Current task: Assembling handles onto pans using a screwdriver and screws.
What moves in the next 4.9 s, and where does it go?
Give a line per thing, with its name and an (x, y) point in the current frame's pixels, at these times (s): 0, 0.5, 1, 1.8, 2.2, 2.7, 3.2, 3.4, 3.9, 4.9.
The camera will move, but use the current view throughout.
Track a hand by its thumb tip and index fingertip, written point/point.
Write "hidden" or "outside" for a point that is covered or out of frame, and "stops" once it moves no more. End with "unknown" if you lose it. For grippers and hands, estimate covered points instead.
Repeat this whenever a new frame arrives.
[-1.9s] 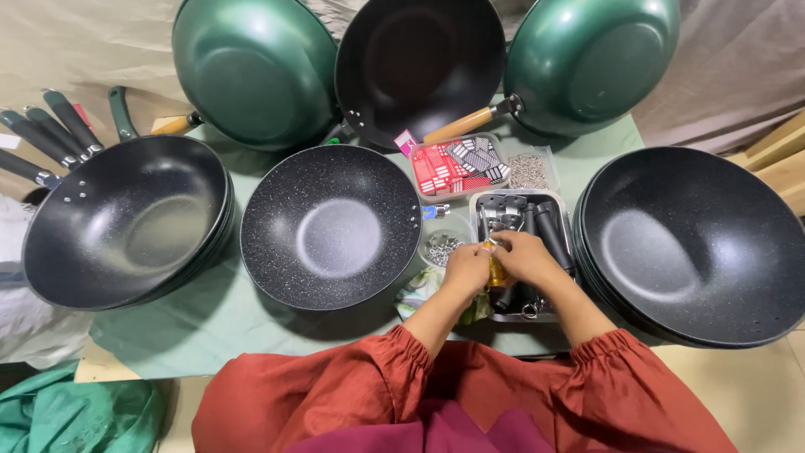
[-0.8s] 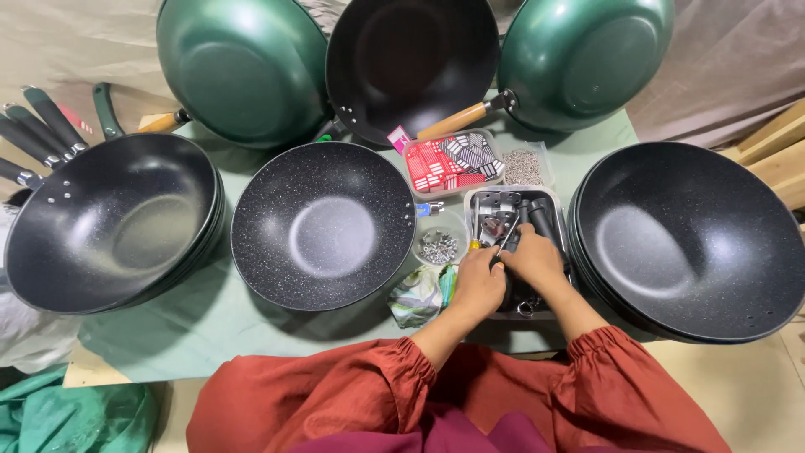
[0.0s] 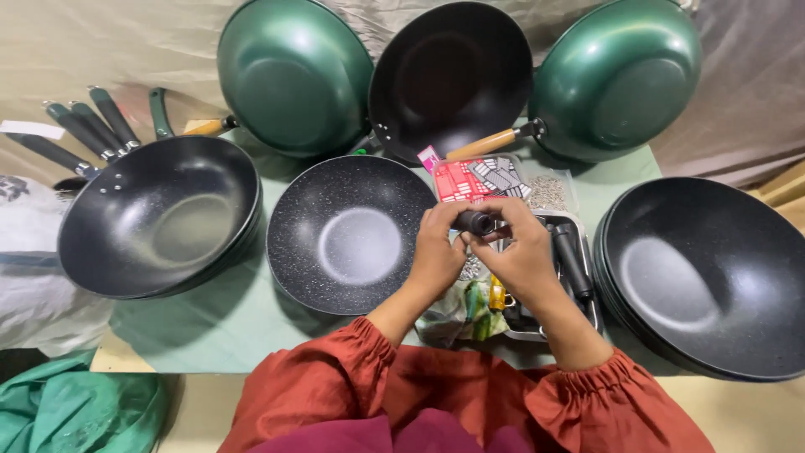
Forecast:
black tubular pan handle: (474, 223) (412, 221) (412, 231) (399, 237) (391, 208) (421, 195) (470, 228) (465, 231) (467, 239) (467, 239)
left hand: (467, 238)/(474, 209) (424, 227)/(433, 202) (447, 230)/(427, 198) (422, 206)/(412, 209) (416, 237)/(397, 184) (428, 237)/(418, 181) (443, 271)/(434, 236) (439, 271)/(438, 239) (424, 282)/(431, 243) (435, 268)/(429, 233)
right hand: (468, 236)/(477, 207) (425, 231)/(435, 206) (437, 202)/(436, 177) (421, 208)/(410, 213) (412, 228)/(415, 201) (427, 213)/(436, 190) (458, 222)/(467, 215) (454, 231)/(459, 222) (455, 247)/(459, 234) (450, 246)/(454, 232)

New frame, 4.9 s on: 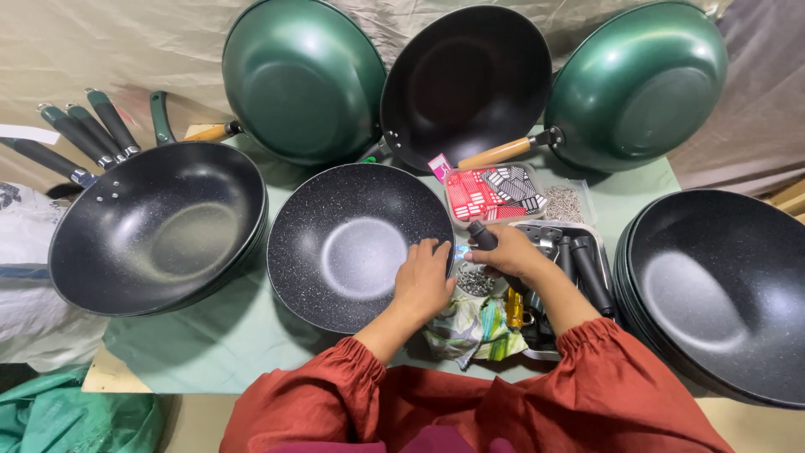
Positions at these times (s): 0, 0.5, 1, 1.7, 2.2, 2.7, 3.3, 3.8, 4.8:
black tubular pan handle: (498, 254) (520, 228) (504, 220) (524, 251) (523, 256) (513, 256) stops
left hand: (451, 280)/(444, 244) (466, 272)/(479, 240) (472, 253)/(471, 251) (473, 262)/(471, 241) stops
right hand: (466, 257)/(470, 242) (488, 220)/(498, 207) (478, 228)/(483, 207) (501, 266)/(499, 242) (501, 274)/(498, 250) (492, 272)/(489, 248) (495, 269)/(491, 248) (489, 270)/(486, 251) (483, 269)/(482, 252)

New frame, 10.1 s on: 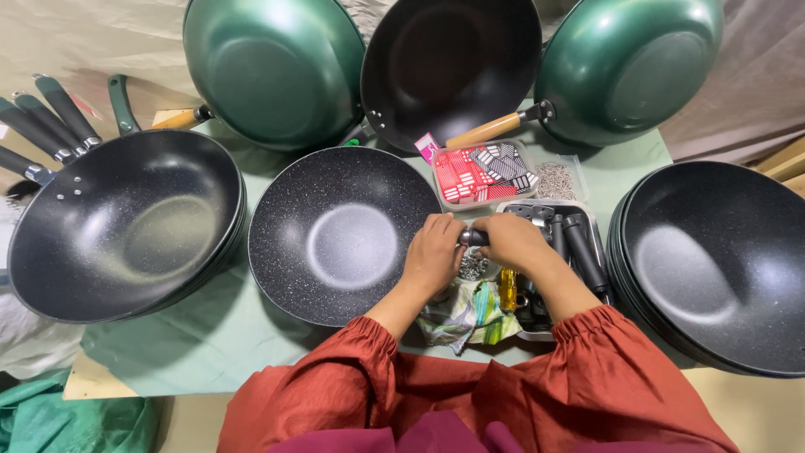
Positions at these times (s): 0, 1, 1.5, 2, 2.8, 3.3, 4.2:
left hand: (462, 250)/(462, 229) (462, 250)/(462, 228) (463, 251)/(462, 230) (462, 249)/(462, 230) (467, 251)/(472, 229) (467, 249)/(470, 223) (476, 250)/(478, 224)
right hand: (478, 252)/(474, 235) (479, 254)/(475, 232) (484, 252)/(479, 233) (482, 251)/(478, 234) (489, 252)/(484, 231) (479, 249)/(477, 233) (561, 245)/(556, 226)

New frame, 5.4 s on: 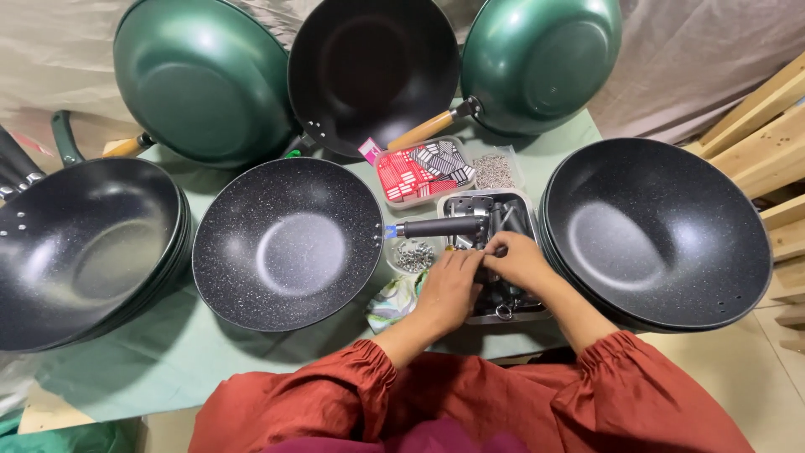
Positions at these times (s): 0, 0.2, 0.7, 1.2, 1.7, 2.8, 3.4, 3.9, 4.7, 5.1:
dark green handle end cap: (482, 270) (485, 270) (476, 251) (445, 202) (347, 206) (278, 219) (302, 249) (297, 248) (354, 279) (345, 272)
long metal eye bolt: (504, 223) (497, 228) (479, 239) (413, 227) (314, 209) (334, 207) (326, 211) (306, 212) (315, 217) (299, 218)
left hand: (478, 288)/(482, 255) (485, 286)/(486, 248) (474, 279)/(472, 265) (440, 232)/(451, 217) (368, 226)/(324, 187) (287, 221)/(267, 212) (300, 226)/(306, 215) (312, 230)/(312, 211) (358, 257)/(366, 252) (343, 250)/(353, 246)
right hand: (479, 259)/(486, 252) (492, 251)/(498, 247) (479, 252)/(486, 243) (474, 214)/(470, 201) (395, 246)/(389, 243) (423, 234)/(413, 232) (422, 231)/(413, 230) (423, 229)/(414, 228) (403, 204)/(399, 195) (391, 215)/(386, 210)

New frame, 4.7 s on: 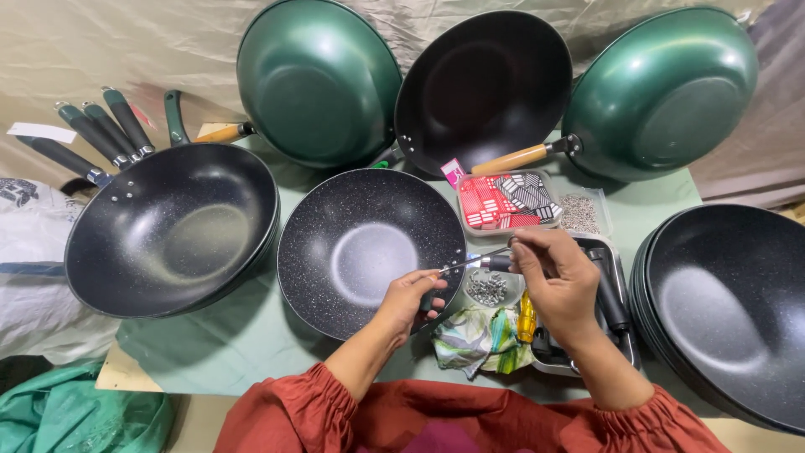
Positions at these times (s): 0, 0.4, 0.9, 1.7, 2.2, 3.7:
dark green handle end cap: (426, 299) (419, 291) (383, 266) (368, 244) (372, 242) (369, 234)
long metal eye bolt: (477, 259) (466, 260) (440, 245) (428, 252) (430, 251) (424, 255)
left hand: (436, 278)/(441, 274) (422, 269)/(430, 266) (380, 241)/(387, 241) (392, 232)/(389, 228) (394, 234)/(392, 228) (363, 225)/(365, 219)
right hand: (519, 245)/(517, 234) (506, 254)/(505, 249) (500, 254)/(495, 246) (468, 276)/(463, 269) stops

